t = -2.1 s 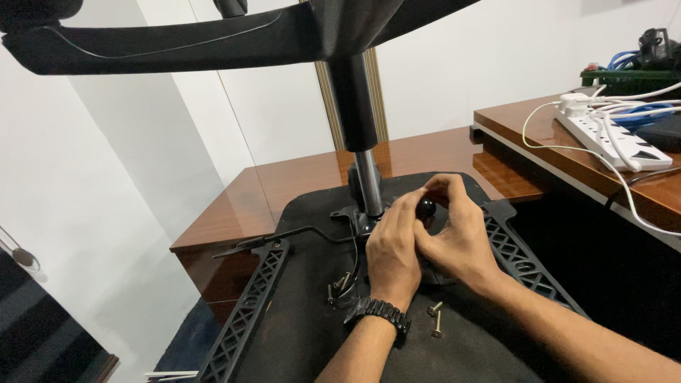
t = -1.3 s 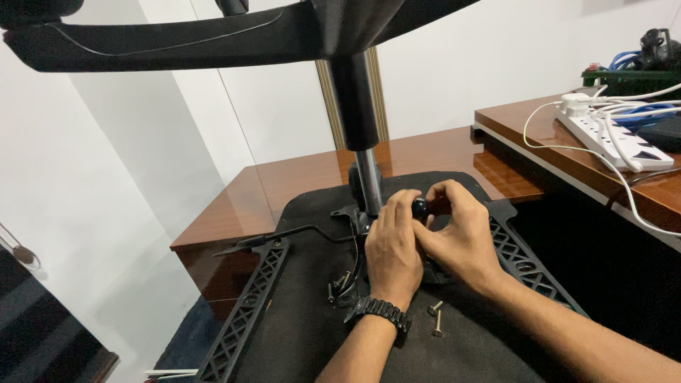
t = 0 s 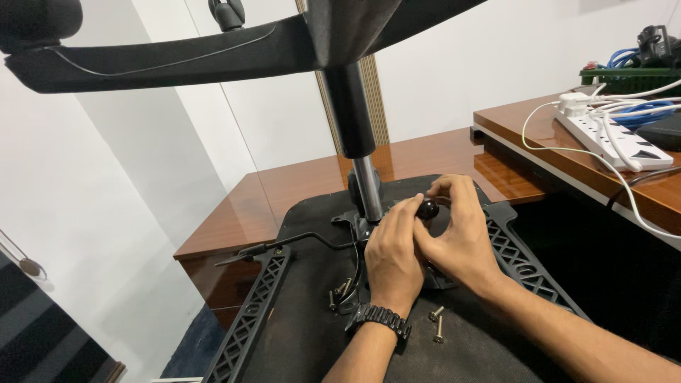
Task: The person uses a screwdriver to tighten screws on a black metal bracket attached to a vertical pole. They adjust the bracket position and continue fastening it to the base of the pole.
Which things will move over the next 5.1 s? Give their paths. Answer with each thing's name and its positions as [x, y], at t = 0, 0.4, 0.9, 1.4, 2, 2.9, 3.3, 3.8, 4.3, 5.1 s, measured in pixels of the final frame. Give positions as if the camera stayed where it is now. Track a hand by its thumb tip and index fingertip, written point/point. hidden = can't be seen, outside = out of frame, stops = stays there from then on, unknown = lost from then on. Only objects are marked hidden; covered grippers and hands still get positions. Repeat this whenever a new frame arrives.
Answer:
left hand: [411, 223]/[416, 193] [422, 220]/[414, 198] [415, 221]/[412, 197] [411, 224]/[410, 207] [421, 222]/[411, 203] [409, 224]/[411, 202] [413, 225]/[409, 204] [408, 226]/[412, 204] [410, 225]/[415, 204] [423, 228]/[417, 200]
right hand: [415, 213]/[435, 188] [408, 221]/[421, 199] [408, 223]/[424, 189] [411, 224]/[433, 204] [410, 220]/[429, 208] [403, 224]/[426, 208] [404, 222]/[430, 196] [410, 221]/[433, 202] [405, 225]/[429, 215] [413, 219]/[430, 192]

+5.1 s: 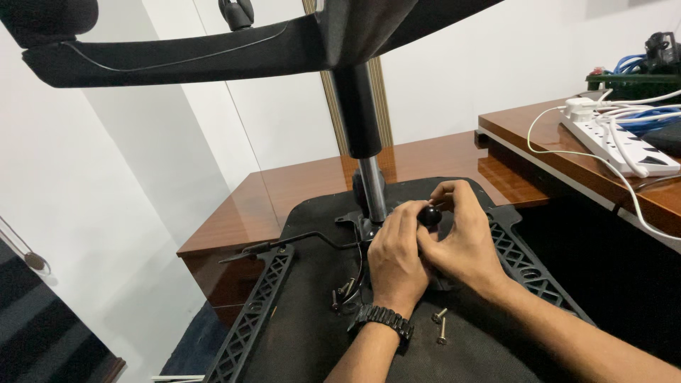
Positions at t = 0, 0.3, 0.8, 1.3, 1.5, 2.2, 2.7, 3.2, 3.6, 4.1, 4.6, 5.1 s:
left hand: [428, 229]/[422, 202] [426, 231]/[419, 198] [414, 233]/[416, 199] [414, 225]/[419, 203] [428, 228]/[420, 202] [426, 225]/[419, 196] [423, 225]/[423, 197] [426, 223]/[416, 199] [416, 226]/[419, 197] [418, 226]/[418, 200] [431, 224]/[414, 207] [421, 228]/[414, 205]
right hand: [419, 221]/[435, 194] [414, 218]/[433, 202] [414, 220]/[434, 205] [416, 219]/[438, 203] [411, 221]/[435, 207] [420, 221]/[431, 197] [413, 221]/[435, 197] [414, 222]/[431, 190] [416, 223]/[432, 196] [412, 219]/[434, 191] [408, 226]/[436, 207] [411, 223]/[434, 210]

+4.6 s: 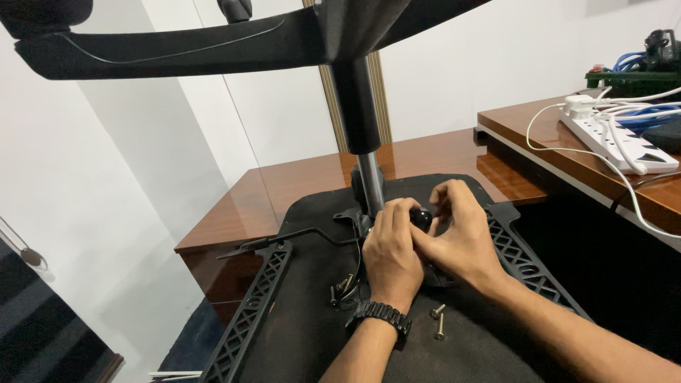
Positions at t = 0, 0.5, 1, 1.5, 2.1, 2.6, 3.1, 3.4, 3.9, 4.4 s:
left hand: [430, 220]/[413, 203] [420, 224]/[414, 201] [429, 221]/[412, 198] [428, 224]/[415, 196] [422, 222]/[418, 195] [416, 226]/[419, 196] [418, 229]/[418, 201] [415, 236]/[414, 200] [423, 229]/[416, 206] [408, 226]/[417, 207]

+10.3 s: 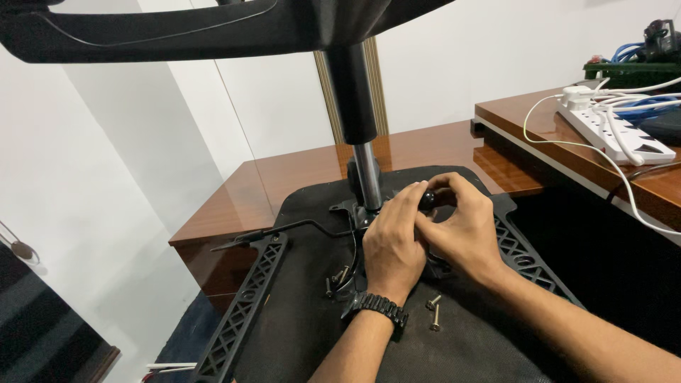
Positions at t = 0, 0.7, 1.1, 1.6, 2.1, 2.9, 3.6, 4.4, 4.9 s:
black-handled screwdriver: [427, 201] [427, 203] [424, 201] [425, 202] [429, 199] [454, 190] [464, 190] [462, 233] [462, 236]
black metal chair bracket with pole and wheeled base: [368, 217] [368, 217] [368, 217] [368, 217] [368, 217] [368, 217] [368, 217] [391, 211] [387, 212]
left hand: [417, 212]/[421, 183] [411, 215]/[420, 184] [413, 218]/[417, 186] [414, 217]/[418, 186] [414, 227]/[419, 185] [401, 241]/[385, 202] [391, 237]/[369, 201] [422, 227]/[353, 203] [407, 240]/[351, 198]
right hand: [412, 208]/[428, 186] [410, 208]/[434, 176] [411, 207]/[435, 171] [416, 208]/[434, 174] [414, 207]/[426, 184] [487, 169]/[497, 171] [496, 168]/[509, 173] [466, 172]/[461, 184] [465, 173]/[464, 187]

